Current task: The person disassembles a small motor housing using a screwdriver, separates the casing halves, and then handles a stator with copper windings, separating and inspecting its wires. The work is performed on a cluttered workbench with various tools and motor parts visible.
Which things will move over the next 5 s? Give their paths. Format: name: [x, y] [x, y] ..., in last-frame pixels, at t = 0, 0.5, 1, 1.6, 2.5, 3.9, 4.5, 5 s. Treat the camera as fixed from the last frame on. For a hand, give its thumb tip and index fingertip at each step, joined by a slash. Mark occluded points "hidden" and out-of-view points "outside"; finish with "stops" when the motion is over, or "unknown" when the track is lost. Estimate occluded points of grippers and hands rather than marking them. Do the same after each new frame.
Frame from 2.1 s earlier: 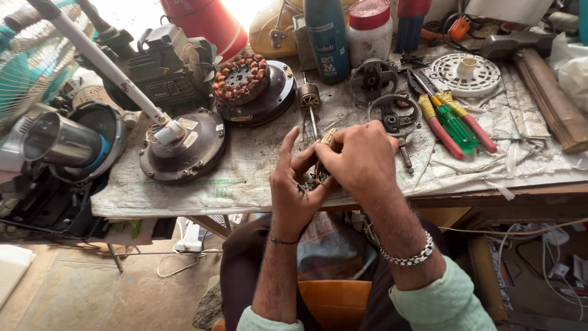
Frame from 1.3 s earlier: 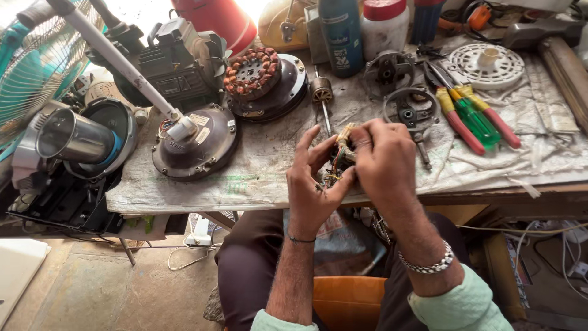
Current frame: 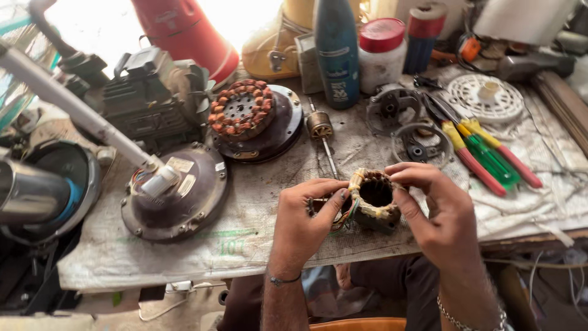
left hand: [345, 194]/[348, 183] [341, 197]/[344, 189] [341, 204]/[343, 196] [338, 197]/[338, 183] [359, 260]/[369, 237] [375, 240]/[375, 244] [377, 234]/[377, 237] [376, 244]/[376, 240]
right hand: [397, 191]/[397, 177] [363, 220]/[362, 183] [378, 236]/[362, 198] [403, 234]/[395, 204] [389, 243]/[380, 220] [393, 260]/[392, 243] [413, 259]/[412, 243] [404, 262]/[401, 227]

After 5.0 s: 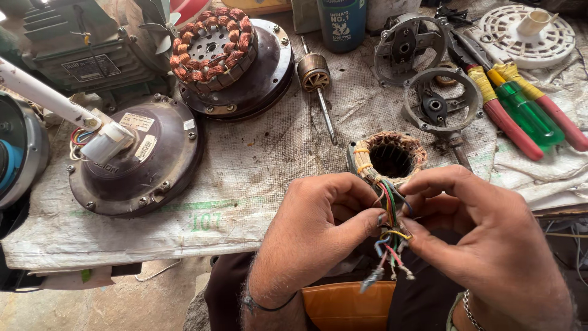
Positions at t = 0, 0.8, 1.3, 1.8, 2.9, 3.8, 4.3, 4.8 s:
left hand: [378, 215]/[378, 211] [372, 223]/[373, 197] [379, 195]/[393, 171] [394, 198]/[396, 180] [403, 191]/[399, 186] [367, 164]/[351, 115] [388, 204]/[352, 109] [394, 204]/[371, 117]
right hand: [407, 234]/[407, 195] [440, 222]/[436, 195] [403, 209]/[400, 180] [435, 211]/[433, 196] outside/[557, 194] [396, 225]/[405, 143] [413, 189]/[418, 142] [532, 156]/[542, 144]

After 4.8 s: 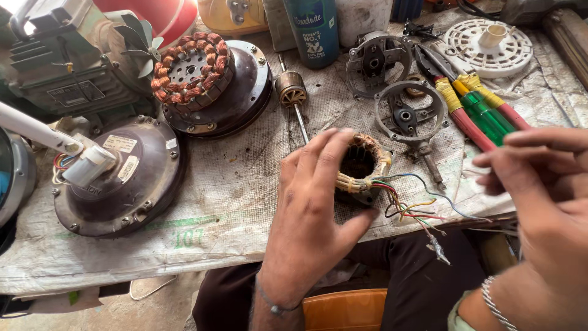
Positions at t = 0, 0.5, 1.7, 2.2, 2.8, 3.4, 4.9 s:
left hand: [375, 212]/[345, 129] [379, 207]/[394, 185] [390, 209]/[398, 178] [405, 198]/[412, 195] [406, 194]/[411, 186] [396, 193]/[409, 189] [379, 199]/[390, 160]
right hand: [503, 159]/[512, 148] [437, 231]/[446, 193] [485, 202]/[499, 200] [530, 201]/[540, 181] [416, 199]/[435, 155] [469, 154]/[478, 157] [415, 197]/[406, 163]

